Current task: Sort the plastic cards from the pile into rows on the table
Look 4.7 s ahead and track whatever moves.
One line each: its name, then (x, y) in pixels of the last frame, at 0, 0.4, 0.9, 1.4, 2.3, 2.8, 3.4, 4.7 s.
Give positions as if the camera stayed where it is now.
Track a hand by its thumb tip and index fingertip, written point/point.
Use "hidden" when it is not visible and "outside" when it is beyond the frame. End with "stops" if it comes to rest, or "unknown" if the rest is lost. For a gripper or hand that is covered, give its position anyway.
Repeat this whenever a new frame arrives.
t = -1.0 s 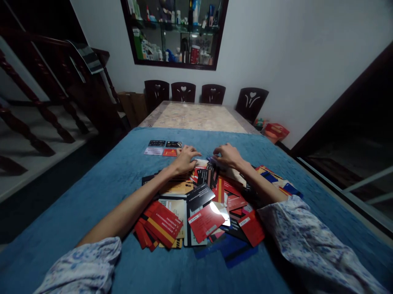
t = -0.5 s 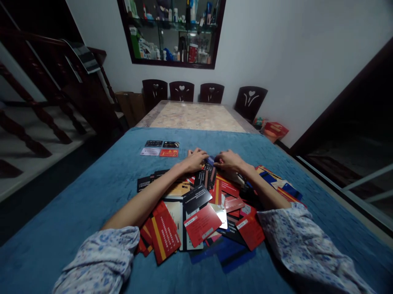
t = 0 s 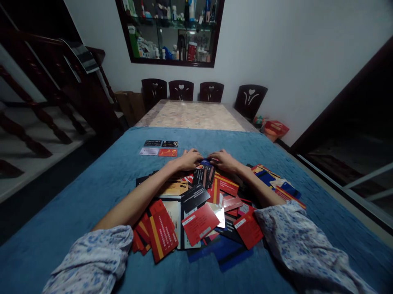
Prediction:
blue plastic card: (206, 163) (201, 162) (202, 156) (203, 156) (203, 155) (202, 156) (203, 156) (190, 145)
left hand: (198, 164)/(203, 165) (196, 161)/(198, 163) (192, 157)/(198, 155) (191, 158)/(197, 157) (197, 157)/(201, 152) (194, 159)/(198, 155) (193, 161)/(198, 150) (182, 151)/(185, 142)
right hand: (210, 162)/(205, 161) (206, 163)/(203, 162) (209, 160)/(205, 155) (209, 160)/(206, 159) (206, 152)/(203, 152) (210, 155)/(204, 151) (210, 161)/(205, 151) (193, 151)/(194, 143)

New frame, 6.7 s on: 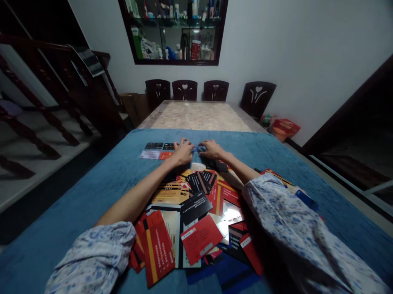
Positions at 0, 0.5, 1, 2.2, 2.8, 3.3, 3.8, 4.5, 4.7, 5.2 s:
black card with white text: hidden (212, 166) (216, 165) (214, 162) (217, 157) (217, 156) (214, 161) (211, 158) stops
left hand: (191, 153)/(196, 150) (208, 162)/(210, 159) (208, 169)/(213, 166) (204, 161)/(209, 160) (205, 161)/(210, 159) (202, 158)/(207, 154) (206, 162)/(210, 161) (201, 157)/(204, 154) (201, 157)/(204, 153) (199, 163)/(206, 149)
right hand: (200, 154)/(198, 146) (216, 161)/(214, 158) (223, 170)/(218, 165) (221, 162)/(218, 163) (220, 164)/(216, 163) (223, 155)/(221, 155) (219, 159)/(216, 158) (220, 163)/(216, 152) stops

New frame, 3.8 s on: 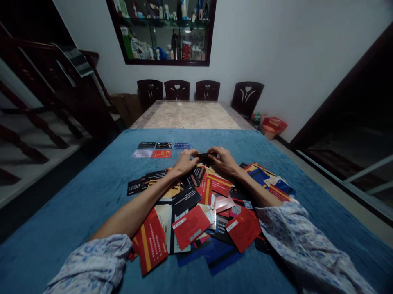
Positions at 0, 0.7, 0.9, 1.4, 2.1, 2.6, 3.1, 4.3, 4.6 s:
black card with white text: (204, 158) (202, 155) (202, 155) (202, 153) (187, 154) (172, 149) (157, 144) (146, 146) (146, 146)
left hand: (197, 159)/(201, 157) (192, 155)/(195, 151) (192, 154)/(195, 150) (191, 160)/(197, 147) (180, 160)/(185, 149) (168, 157)/(170, 147) (148, 149)/(155, 140) (137, 149)/(144, 149) (137, 149)/(143, 148)
right hand: (209, 156)/(206, 155) (210, 159)/(206, 149) (210, 159)/(206, 149) (208, 159)/(207, 147) (195, 161)/(193, 150) (179, 157)/(178, 146) (164, 150)/(164, 142) (153, 149)/(153, 146) (153, 149)/(153, 147)

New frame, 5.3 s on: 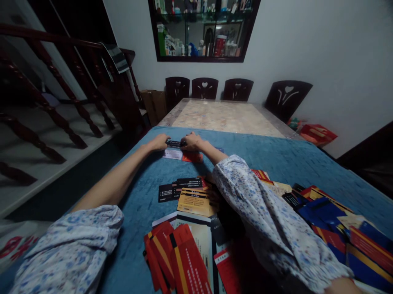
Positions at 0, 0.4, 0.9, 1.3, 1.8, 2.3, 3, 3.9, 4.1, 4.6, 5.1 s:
yellow plastic card: (196, 194) (196, 194) (196, 194) (196, 194) (196, 188) (188, 189) (191, 186) (192, 176) stops
left hand: (166, 145)/(171, 142) (166, 150)/(171, 146) (174, 166)/(180, 163) (186, 189)/(190, 181) (188, 186)/(188, 181) (186, 195)/(190, 183) (184, 187)/(185, 187) (180, 181)/(186, 179) (181, 181)/(185, 180) (175, 179)/(181, 166) (181, 180)/(185, 169)
right hand: (181, 149)/(182, 145) (185, 148)/(183, 146) (192, 159)/(190, 160) (197, 171)/(195, 172) (196, 182)/(193, 182) (195, 193)/(189, 185) (195, 186)/(192, 189) (197, 179)/(194, 179) (199, 176)/(195, 175) (197, 171)/(193, 168) (197, 172)/(192, 169)

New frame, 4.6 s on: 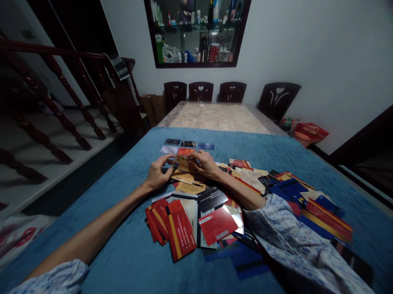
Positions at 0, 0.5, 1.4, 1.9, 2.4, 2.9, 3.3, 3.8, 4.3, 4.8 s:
yellow plastic card: (184, 163) (184, 165) (183, 161) (197, 151) (205, 152) stops
left hand: (170, 168)/(175, 157) (175, 168)/(179, 160) (175, 167)/(179, 153) (189, 156)/(194, 147) (197, 156)/(199, 151) (197, 157)/(200, 152) (198, 157)/(200, 153) (198, 155)/(200, 155) (198, 156)/(202, 155) (200, 162)/(201, 168)
right hand: (189, 162)/(186, 160) (189, 162)/(185, 160) (189, 168)/(187, 154) (201, 157)/(201, 146) (211, 157)/(211, 153) (210, 158)/(210, 156) (210, 157)/(211, 156) (210, 156)/(210, 156) (211, 155)/(209, 153) (216, 166)/(208, 169)

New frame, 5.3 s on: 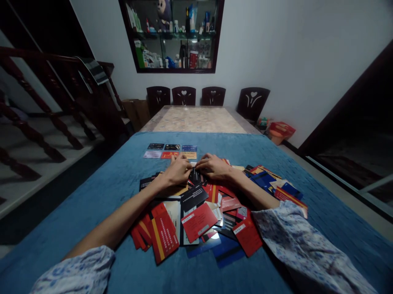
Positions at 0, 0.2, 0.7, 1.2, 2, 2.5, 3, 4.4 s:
black card with white lettering: (195, 176) (196, 173) (197, 171) (199, 172) (195, 167) (193, 164) (193, 163) (180, 158)
left hand: (190, 170)/(191, 176) (193, 173)/(193, 177) (197, 179)/(193, 176) (194, 179)/(194, 176) (189, 165)/(189, 170) (183, 163)/(192, 161) (182, 166)/(192, 158) (172, 163)/(177, 152)
right hand: (201, 173)/(194, 172) (201, 172)/(197, 169) (203, 175)/(202, 171) (202, 177)/(200, 172) (201, 164)/(199, 164) (202, 162)/(196, 158) (203, 166)/(196, 156) (186, 164)/(185, 153)

